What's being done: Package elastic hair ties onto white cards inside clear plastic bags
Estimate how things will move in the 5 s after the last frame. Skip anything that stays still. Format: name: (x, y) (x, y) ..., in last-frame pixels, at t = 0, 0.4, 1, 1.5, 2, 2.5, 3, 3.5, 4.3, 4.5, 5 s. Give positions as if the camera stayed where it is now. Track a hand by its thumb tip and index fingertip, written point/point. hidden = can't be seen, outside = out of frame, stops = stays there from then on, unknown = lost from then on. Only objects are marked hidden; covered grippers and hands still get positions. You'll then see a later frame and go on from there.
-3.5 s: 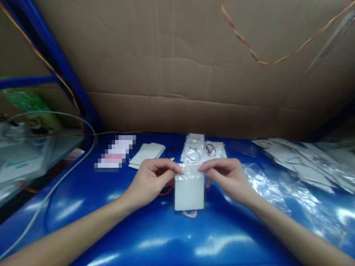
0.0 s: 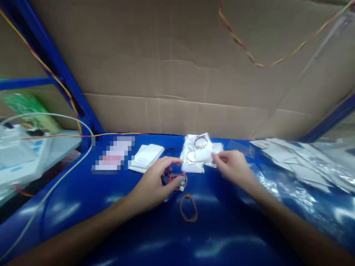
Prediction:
clear plastic bag: hidden hidden hidden hidden (241, 168) (234, 177) (228, 184) (217, 204) (188, 183) (193, 185) (192, 184)
left hand: (183, 176)/(184, 164) (183, 177)/(185, 164) (187, 198)/(184, 164) (186, 197)/(183, 167) (185, 196)/(183, 167) (185, 195)/(183, 167) (188, 190)/(184, 163) (185, 173)/(181, 184) (184, 174)/(186, 185) (183, 172)/(182, 179) (179, 178)/(182, 182)

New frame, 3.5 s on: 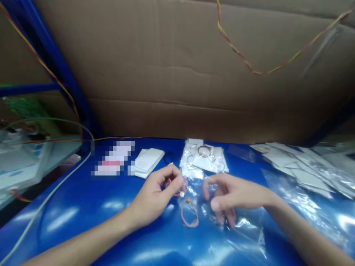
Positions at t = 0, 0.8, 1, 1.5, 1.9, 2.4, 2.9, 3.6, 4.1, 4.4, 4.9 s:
clear plastic bag: (219, 211) (190, 188) (195, 190) (194, 190) (193, 199) (205, 207) (206, 199) (208, 199) (219, 201) (213, 205) (205, 201)
white backing card: (149, 160) (149, 160) (149, 160) (149, 160) (149, 160) (149, 160) (149, 160) (161, 149) (190, 196) (186, 187) (187, 188)
left hand: (187, 178)/(182, 189) (186, 179)/(187, 190) (185, 177)/(183, 184) (181, 183)/(184, 187) (184, 194)/(190, 204) (178, 187)/(184, 191) (155, 152)/(157, 146) (161, 160)/(158, 144) (180, 211)/(196, 191) (177, 203)/(188, 182) (181, 207)/(190, 178)
right hand: (208, 212)/(208, 204) (199, 211)/(197, 173) (200, 188)/(210, 190) (205, 205)/(209, 202) (198, 187)/(198, 172) (195, 202)/(202, 206) (197, 181)/(202, 190) (197, 177)/(200, 185) (198, 178)/(195, 170) (200, 189)/(197, 160) (203, 193)/(200, 189)

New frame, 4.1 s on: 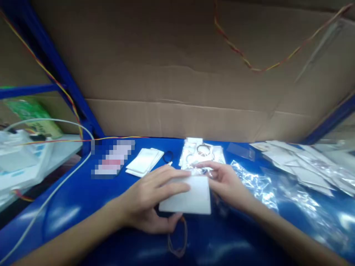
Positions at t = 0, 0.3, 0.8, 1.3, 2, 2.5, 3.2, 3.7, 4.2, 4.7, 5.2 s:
clear plastic bag: (216, 199) (211, 204) (202, 200) (194, 196) (196, 211) (190, 225) (192, 225) (193, 226) (199, 227) (199, 224) (198, 203)
white backing card: (186, 195) (182, 187) (184, 187) (184, 187) (210, 153) (200, 172) (194, 176) (191, 176) (194, 176) (197, 176) (200, 171)
left hand: (177, 210)/(192, 191) (175, 203)/(185, 181) (179, 206)/(187, 178) (166, 158)/(175, 166) (184, 185)/(182, 171) (188, 199)/(191, 187) (190, 200)/(198, 184) (193, 198)/(198, 186) (194, 205)/(201, 191) (192, 200)/(189, 169) (188, 181)/(186, 166)
right hand: (196, 177)/(193, 169) (197, 188)/(194, 159) (200, 192)/(197, 188) (201, 187)/(202, 184) (209, 166)/(206, 155) (197, 180)/(196, 175) (196, 184)/(195, 182) (194, 185)/(193, 168) (200, 176)/(203, 153) (204, 174)/(206, 149) (208, 169)/(212, 146)

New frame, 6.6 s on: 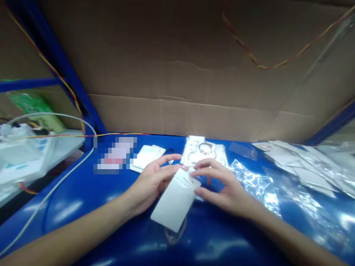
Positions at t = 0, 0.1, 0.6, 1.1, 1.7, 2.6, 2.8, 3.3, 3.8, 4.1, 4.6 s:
pink hair tie with orange bead: (175, 236) (175, 236) (175, 236) (175, 236) (175, 236) (194, 194) (205, 162) (198, 182) (194, 178) (192, 179) (190, 182)
clear plastic bag: (176, 199) (175, 203) (177, 206) (184, 193) (176, 182) (156, 188) (170, 207) (187, 218) (184, 216) (183, 211) (181, 210)
white backing card: (176, 200) (175, 205) (177, 209) (184, 195) (176, 183) (156, 188) (170, 208) (187, 221) (184, 218) (183, 213) (181, 213)
left hand: (184, 166)/(180, 157) (183, 165)/(180, 157) (182, 163)/(178, 156) (191, 196)/(194, 170) (186, 186)/(185, 165) (168, 161)/(171, 162) (181, 168)/(178, 175) (193, 181)/(193, 187) (189, 174)/(185, 178) stops
right hand: (196, 190)/(189, 177) (194, 199)/(187, 179) (193, 189)/(192, 185) (198, 179)/(197, 177) (198, 197)/(192, 162) (196, 189)/(197, 189) (208, 163)/(210, 162) (197, 185)/(198, 179) (204, 178)/(194, 179) (194, 193)/(190, 182) (191, 200)/(189, 187)

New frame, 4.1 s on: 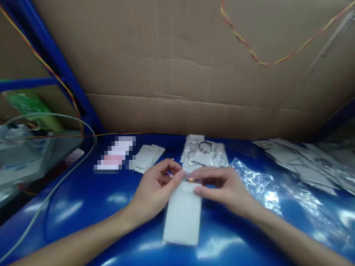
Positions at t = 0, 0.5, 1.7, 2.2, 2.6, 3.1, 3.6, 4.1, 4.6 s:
pink hair tie with orange bead: (191, 178) (190, 181) (187, 191) (178, 200) (179, 209) (182, 205) (192, 196) stops
clear plastic bag: (183, 211) (181, 210) (184, 207) (180, 209) (178, 211) (180, 207) (190, 195) (186, 191) (190, 192)
white backing card: (183, 213) (181, 212) (184, 209) (180, 211) (178, 214) (180, 209) (190, 197) (186, 193) (190, 193)
left hand: (187, 174)/(183, 177) (186, 173)/(182, 176) (188, 175)/(185, 177) (187, 173)/(183, 174) (187, 176)/(185, 176) (187, 173)/(184, 173) (186, 170)/(172, 159) (185, 171)/(184, 163) (187, 174)/(187, 182)
right hand: (194, 192)/(189, 181) (191, 199)/(189, 186) (193, 186)/(193, 183) (193, 200)/(186, 179) (190, 214)/(186, 199) (192, 190)/(186, 187) (201, 174)/(206, 168) (199, 175)/(197, 173) (200, 176)/(203, 176)

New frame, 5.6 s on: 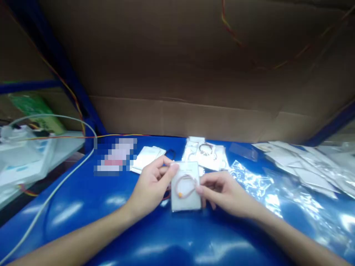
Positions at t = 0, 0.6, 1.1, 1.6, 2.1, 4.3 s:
pink hair tie with orange bead: (186, 186) (202, 158) (202, 166) stops
clear plastic bag: (186, 187) (202, 157) (202, 167) stops
white backing card: (186, 188) (202, 158) (202, 168) stops
white backing card: (146, 157) (146, 157) (156, 155) (155, 154) (153, 154) (156, 152)
left hand: (183, 165)/(175, 173) (165, 146)/(165, 142) (159, 157)/(158, 149) (157, 155)/(157, 145) (158, 155)/(156, 144) (164, 155)/(165, 146)
right hand: (192, 190)/(195, 198) (211, 162)/(206, 153) (213, 169)/(208, 150) (230, 158)/(234, 156) (236, 163)/(239, 164) unknown

